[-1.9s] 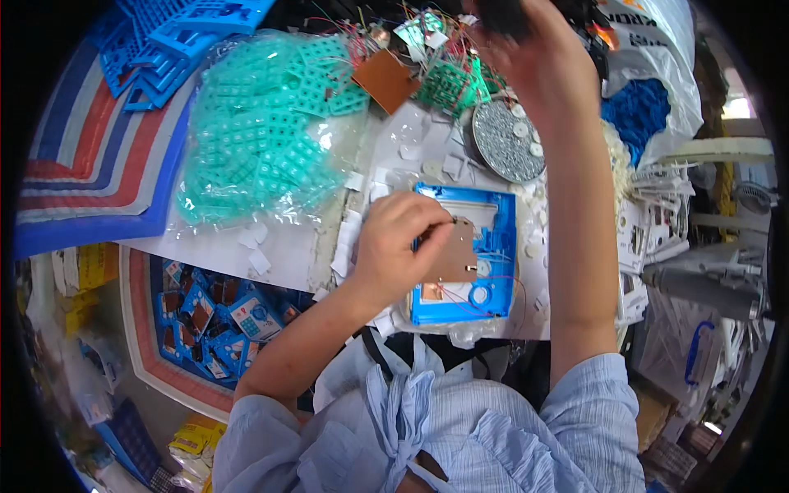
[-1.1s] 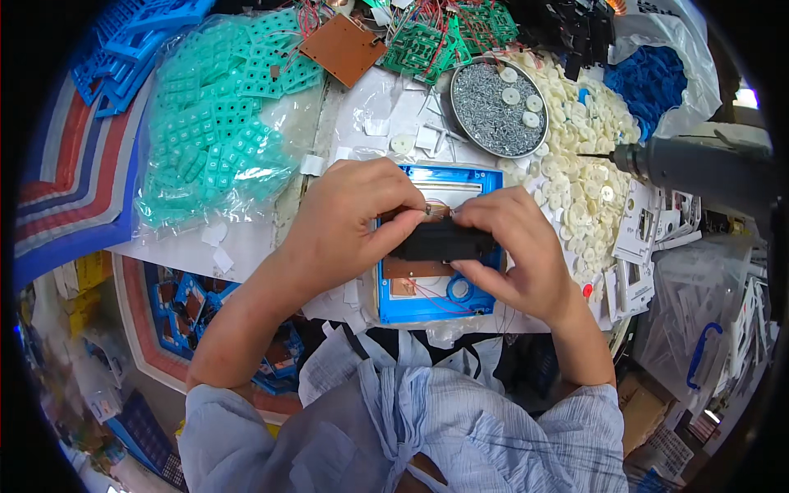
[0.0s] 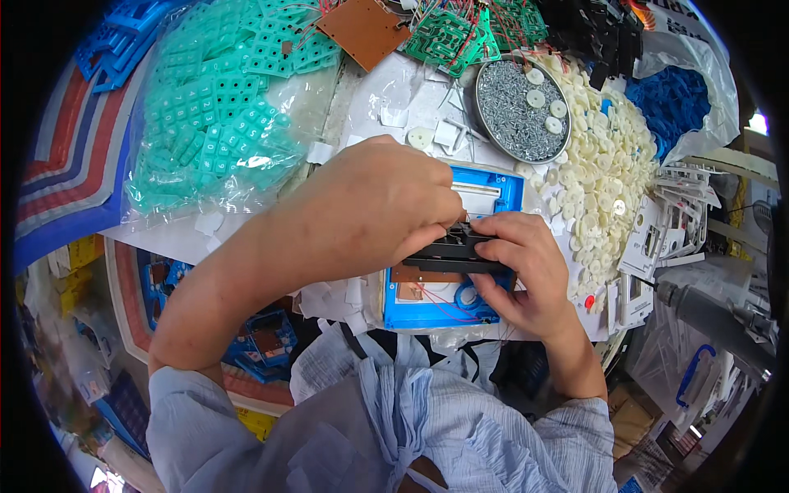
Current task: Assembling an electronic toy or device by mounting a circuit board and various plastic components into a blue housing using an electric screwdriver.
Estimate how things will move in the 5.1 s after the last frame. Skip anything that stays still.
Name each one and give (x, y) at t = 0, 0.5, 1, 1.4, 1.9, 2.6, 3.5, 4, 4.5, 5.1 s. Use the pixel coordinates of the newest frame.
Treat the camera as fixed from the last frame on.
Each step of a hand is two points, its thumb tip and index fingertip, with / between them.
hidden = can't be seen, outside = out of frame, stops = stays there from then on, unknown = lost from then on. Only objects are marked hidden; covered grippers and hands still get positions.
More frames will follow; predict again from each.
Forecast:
black plastic roller mechanism: (454, 254) (454, 251) (452, 253) (455, 251) (454, 252) (480, 261) (455, 273) (454, 274) (455, 269) (457, 265)
left hand: (427, 232)/(447, 219) (428, 227)/(440, 209) (431, 235)/(435, 220) (439, 226)/(435, 217) (436, 224)/(443, 212) (410, 262)/(418, 243) (435, 237)/(429, 230) (439, 232)/(430, 227) (436, 224)/(429, 220) (438, 232)/(436, 222)
right hand: (479, 271)/(481, 246) (477, 269)/(480, 244) (478, 269)/(480, 245) (476, 267)/(479, 244) (474, 268)/(477, 242) (474, 267)/(474, 233) (468, 291)/(461, 242) (473, 295)/(465, 247) (472, 288)/(473, 239) (466, 279)/(475, 237)

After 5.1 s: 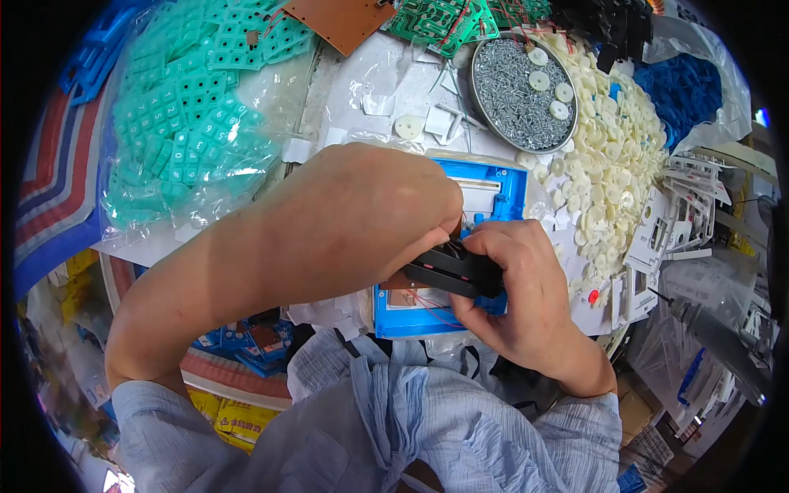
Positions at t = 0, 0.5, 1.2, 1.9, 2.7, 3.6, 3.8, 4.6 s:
black plastic roller mechanism: (452, 270) (451, 271) (433, 270) (436, 270) stops
small wired contact switch: hidden (456, 244) (447, 231) (450, 232) (452, 209) (440, 244) (437, 245) hidden
left hand: (430, 236)/(427, 226) (436, 239)/(428, 229) (423, 224)/(425, 219) (432, 229)/(430, 225) (424, 211)/(428, 204) (411, 238)/(412, 232) (410, 234)/(408, 227) (413, 233)/(399, 225)
right hand: (462, 282)/(472, 241) (458, 292)/(468, 239) (463, 244)/(468, 232) (464, 243)/(472, 232) (468, 238)/(479, 208) (463, 296)/(468, 246) (461, 296)/(467, 245) (463, 295)/(462, 240)

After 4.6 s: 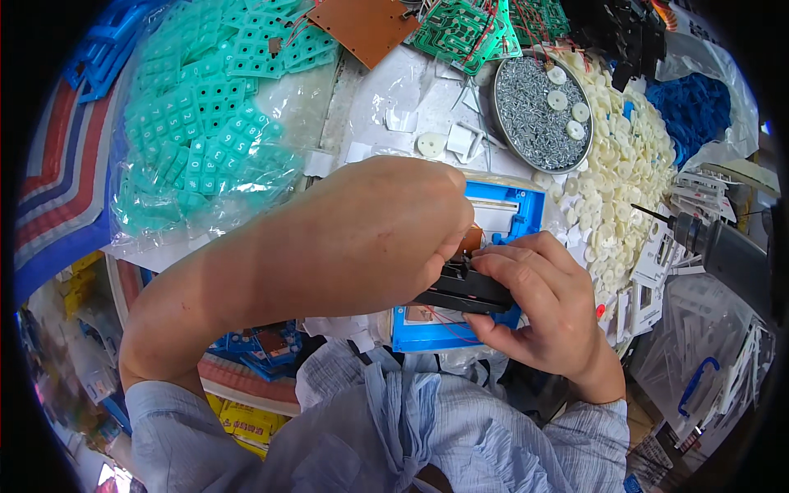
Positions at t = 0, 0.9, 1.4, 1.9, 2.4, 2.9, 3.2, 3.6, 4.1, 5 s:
black plastic roller mechanism: (460, 290) (484, 301) (458, 294) (453, 294) (453, 291) (451, 294) (453, 287) (454, 284) (454, 284) (455, 293)
left hand: (435, 252)/(423, 244) (468, 260)/(456, 248) (428, 268)/(428, 262) (421, 263)/(420, 251) (426, 258)/(427, 252) (426, 269)/(427, 262) (433, 251)/(429, 245) (441, 242)/(434, 237) (436, 243)/(428, 235) (429, 256)/(424, 250)
right hand: (479, 312)/(482, 259) (474, 315)/(479, 264) (472, 313)/(475, 266) (472, 312)/(474, 263) (471, 312)/(474, 263) (472, 313)/(475, 265) (474, 306)/(478, 261) (476, 305)/(480, 257) (476, 304)/(480, 257) (480, 317)/(454, 264)

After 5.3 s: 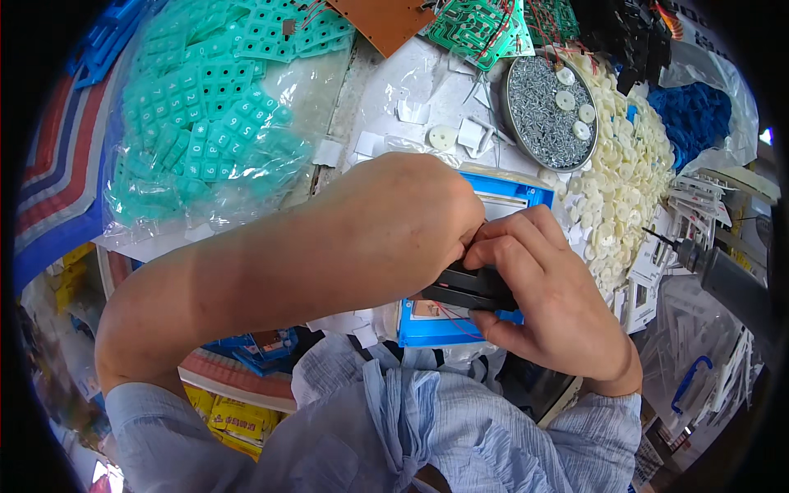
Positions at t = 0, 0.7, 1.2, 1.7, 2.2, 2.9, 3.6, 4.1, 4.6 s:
gray electric screwdriver: (735, 283) (735, 283) (735, 283) (735, 283) (727, 305) (664, 438) (655, 383) (646, 385) (646, 393)
left hand: (442, 253)/(435, 247) (444, 255)/(432, 252) (527, 169)/(505, 158) (564, 130)/(557, 128) (579, 167)/(581, 156) (463, 324)/(473, 309) (435, 308)/(448, 260) (431, 306)/(445, 260) (430, 302)/(446, 263)
right hand: (491, 313)/(480, 264) (490, 315)/(486, 260) (490, 308)/(504, 255) (689, 390)/(720, 369) (714, 348)/(761, 254) outside/(681, 469) (588, 451)/(661, 363) (550, 438)/(625, 360) (528, 440)/(606, 365)

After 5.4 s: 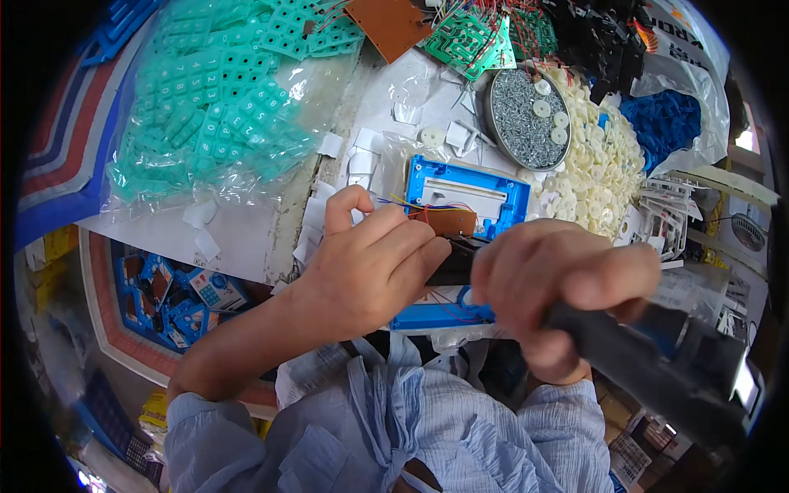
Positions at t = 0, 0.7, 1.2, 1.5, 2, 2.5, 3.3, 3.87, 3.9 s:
black plastic roller mechanism: (454, 265) (466, 219) (475, 193) (474, 196) (485, 198) (485, 198) (519, 194) (497, 198) (497, 197)
gray electric screwdriver: (635, 351) (734, 270) (734, 270) (734, 270) (697, 331) (709, 262) (692, 313) (674, 212) (672, 206)
left hand: (421, 277)/(436, 253) (451, 253)/(433, 165) (422, 247)/(452, 186) (425, 249)/(461, 196) (524, 116)/(525, 112) (554, 166)/(538, 152) (497, 239)/(519, 216) (472, 218)/(489, 193) (473, 218)/(488, 193)
right hand: (507, 384)/(578, 289) (492, 240)/(492, 198) (500, 223)/(503, 175) (492, 219)/(494, 185) (715, 397)/(754, 147) (702, 262)/(719, 196) (692, 336)/(699, 275) (578, 167)/(601, 172) (569, 164)/(596, 170)

